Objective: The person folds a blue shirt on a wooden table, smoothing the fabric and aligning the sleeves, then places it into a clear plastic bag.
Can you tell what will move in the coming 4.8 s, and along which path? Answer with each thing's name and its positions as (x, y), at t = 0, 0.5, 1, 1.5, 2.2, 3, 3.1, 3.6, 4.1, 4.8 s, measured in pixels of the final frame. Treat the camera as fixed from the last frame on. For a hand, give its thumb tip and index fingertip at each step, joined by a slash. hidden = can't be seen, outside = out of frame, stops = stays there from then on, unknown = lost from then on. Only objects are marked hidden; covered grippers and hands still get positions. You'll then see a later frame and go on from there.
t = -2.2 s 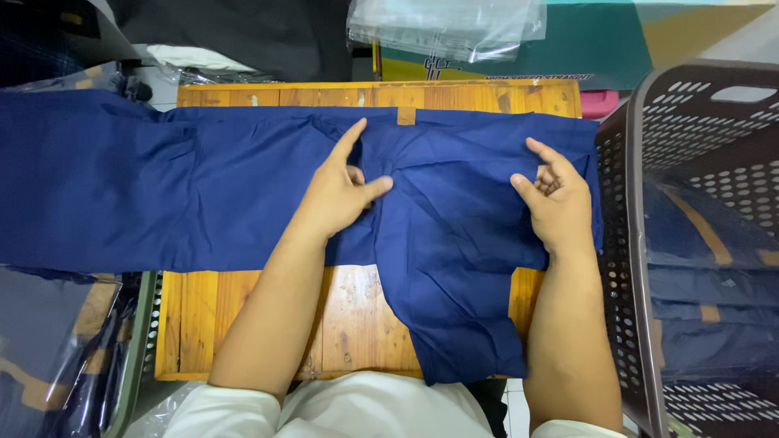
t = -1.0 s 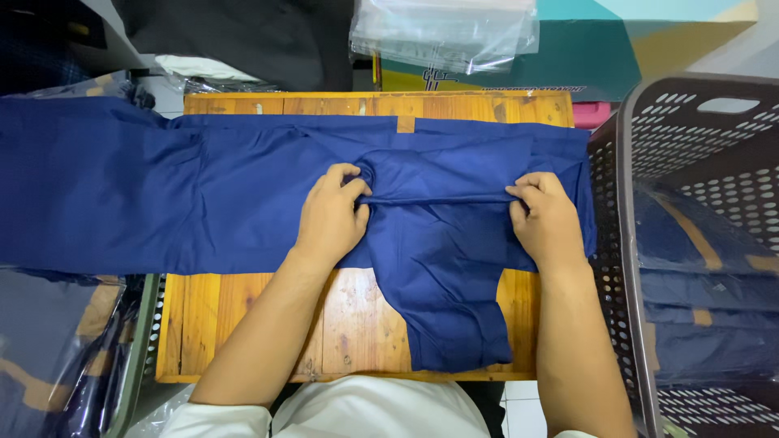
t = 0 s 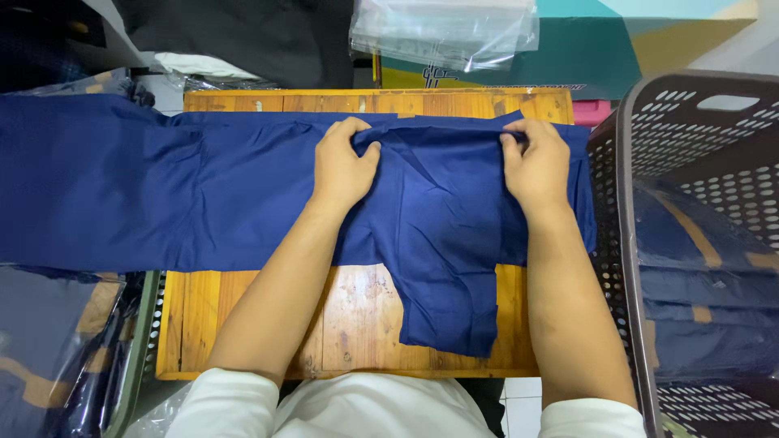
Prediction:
left hand: (373, 145)/(370, 132) (373, 197)/(342, 143) (377, 263)/(377, 222) (361, 164)/(355, 140) (361, 138)/(352, 118) (401, 178)/(413, 160) (407, 203)/(414, 172) (372, 225)/(363, 193) (361, 203)/(364, 182) (364, 210)/(372, 180)
right hand: (506, 136)/(509, 130) (491, 199)/(503, 163) (488, 276)/(490, 245) (521, 161)/(530, 147) (517, 152)/(529, 121) (506, 154)/(525, 122) (509, 157)/(528, 130) (493, 241)/(517, 212) (503, 223)/(502, 194) (506, 220)/(510, 182)

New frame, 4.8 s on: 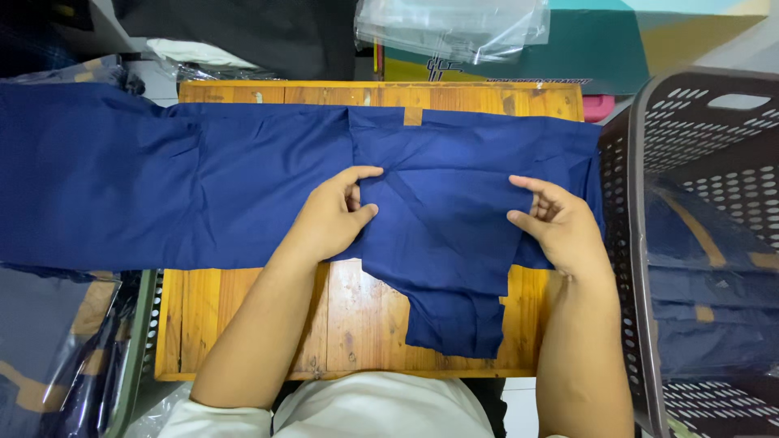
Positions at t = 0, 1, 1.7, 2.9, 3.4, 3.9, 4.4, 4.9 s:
blue shirt: (292, 185) (295, 185) (313, 190) (317, 193) (316, 197) (309, 194) stops
left hand: (371, 208)/(379, 177) (381, 150)/(363, 106) (374, 266)/(394, 223) (383, 246)/(403, 239) (396, 250)/(419, 240) (406, 213)/(417, 206) (396, 233)/(412, 224) (376, 257)/(407, 240)
right hand: (515, 219)/(520, 181) (513, 121)/(531, 108) (540, 264)/(555, 245) (544, 276)/(554, 260) (441, 347)/(483, 281) (416, 334)/(463, 287) (518, 247)/(509, 255) (535, 261)/(601, 253)

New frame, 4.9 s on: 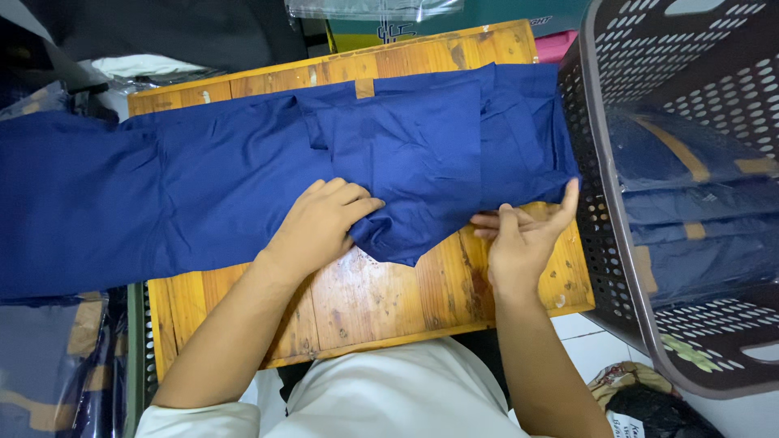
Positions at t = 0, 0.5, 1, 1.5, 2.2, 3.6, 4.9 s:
left hand: (348, 232)/(375, 209) (377, 219)/(389, 206) (418, 213)/(417, 180) (417, 175)/(421, 166) (410, 166)/(420, 145) (355, 241)/(362, 218) (342, 178)/(310, 129)
right hand: (508, 207)/(571, 186) (466, 218)/(465, 188) (480, 203)/(471, 166) (440, 238)/(481, 205) (429, 203)/(446, 196) (510, 220)/(505, 206) (491, 148)/(500, 98)

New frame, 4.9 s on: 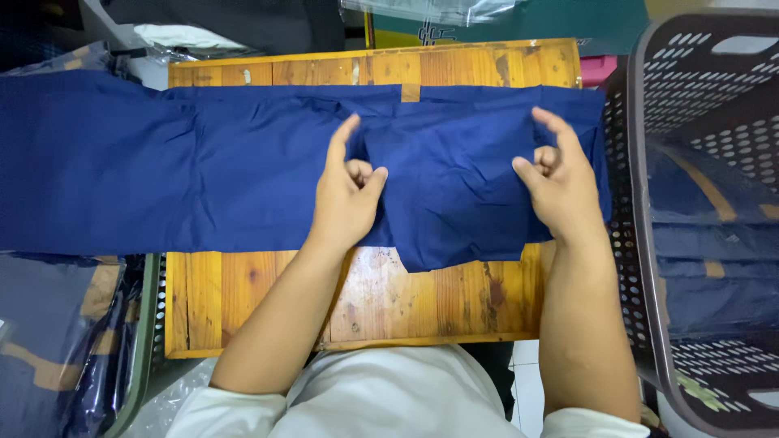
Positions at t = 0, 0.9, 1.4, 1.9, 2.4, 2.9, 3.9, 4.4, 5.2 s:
left hand: (377, 173)/(353, 120) (394, 225)/(392, 204) (362, 224)/(381, 190) (365, 210)/(381, 181) (348, 156)/(373, 143) (384, 195)/(385, 163) (367, 137)/(367, 116) (402, 213)/(380, 156) (383, 253)/(395, 223)
right hand: (528, 161)/(545, 113) (512, 227)/(509, 197) (524, 202)/(524, 178) (532, 162)/(529, 164) (548, 139)/(543, 129) (518, 195)/(523, 159) (539, 119)/(540, 113) (513, 147)/(534, 133) (526, 246)/(526, 227)

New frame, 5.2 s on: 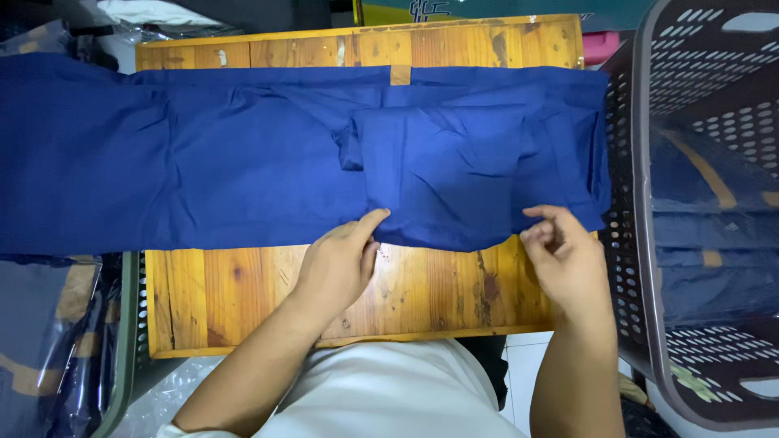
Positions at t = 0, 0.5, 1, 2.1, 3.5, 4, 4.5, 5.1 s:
blue shirt: (285, 158) (287, 155) (276, 158) (338, 169) (347, 155) (347, 155) (327, 150) (284, 158)
left hand: (376, 247)/(388, 215) (434, 214)/(412, 149) (387, 258)/(376, 132) (550, 281)/(584, 238) (601, 146)/(608, 83) (611, 143)/(611, 82) (405, 223)/(403, 192) (391, 248)/(401, 231)
right hand: (525, 238)/(525, 218) (432, 179)/(457, 127) (447, 171)/(484, 120) (597, 232)/(594, 222) (510, 215)/(564, 177) (501, 243)/(554, 207) (522, 240)/(532, 225) (503, 237)/(492, 231)

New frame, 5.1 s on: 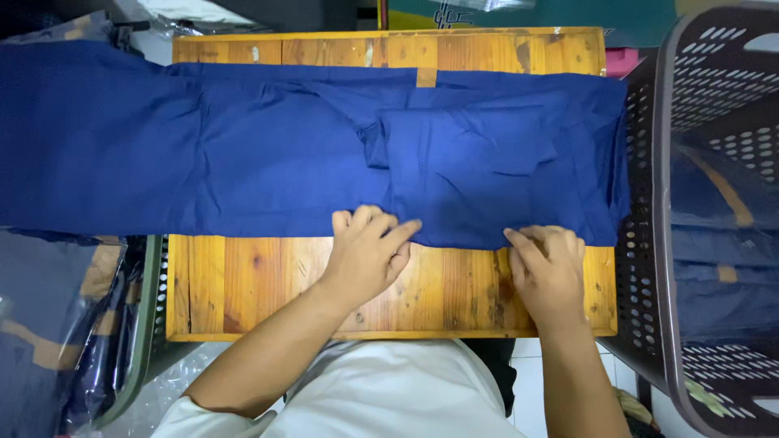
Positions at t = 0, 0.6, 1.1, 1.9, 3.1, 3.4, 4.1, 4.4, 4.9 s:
blue shirt: (310, 151) (306, 155) (300, 153) (289, 153) (296, 146) (280, 146) (225, 134) (211, 135) (225, 128)
left hand: (408, 245)/(418, 229) (388, 238)/(406, 211) (389, 232)/(395, 220) (399, 243)/(407, 221) (373, 101)/(375, 78) (377, 136)/(381, 111) (265, 189)/(263, 158) (70, 185)/(21, 184) outside
right hand: (518, 241)/(507, 234) (413, 244)/(415, 209) (438, 218)/(419, 185) (393, 173)/(405, 127) (440, 102)/(465, 100) (419, 133)/(425, 95) (330, 189)/(343, 142) (195, 193)/(193, 147) (173, 199)/(184, 154)

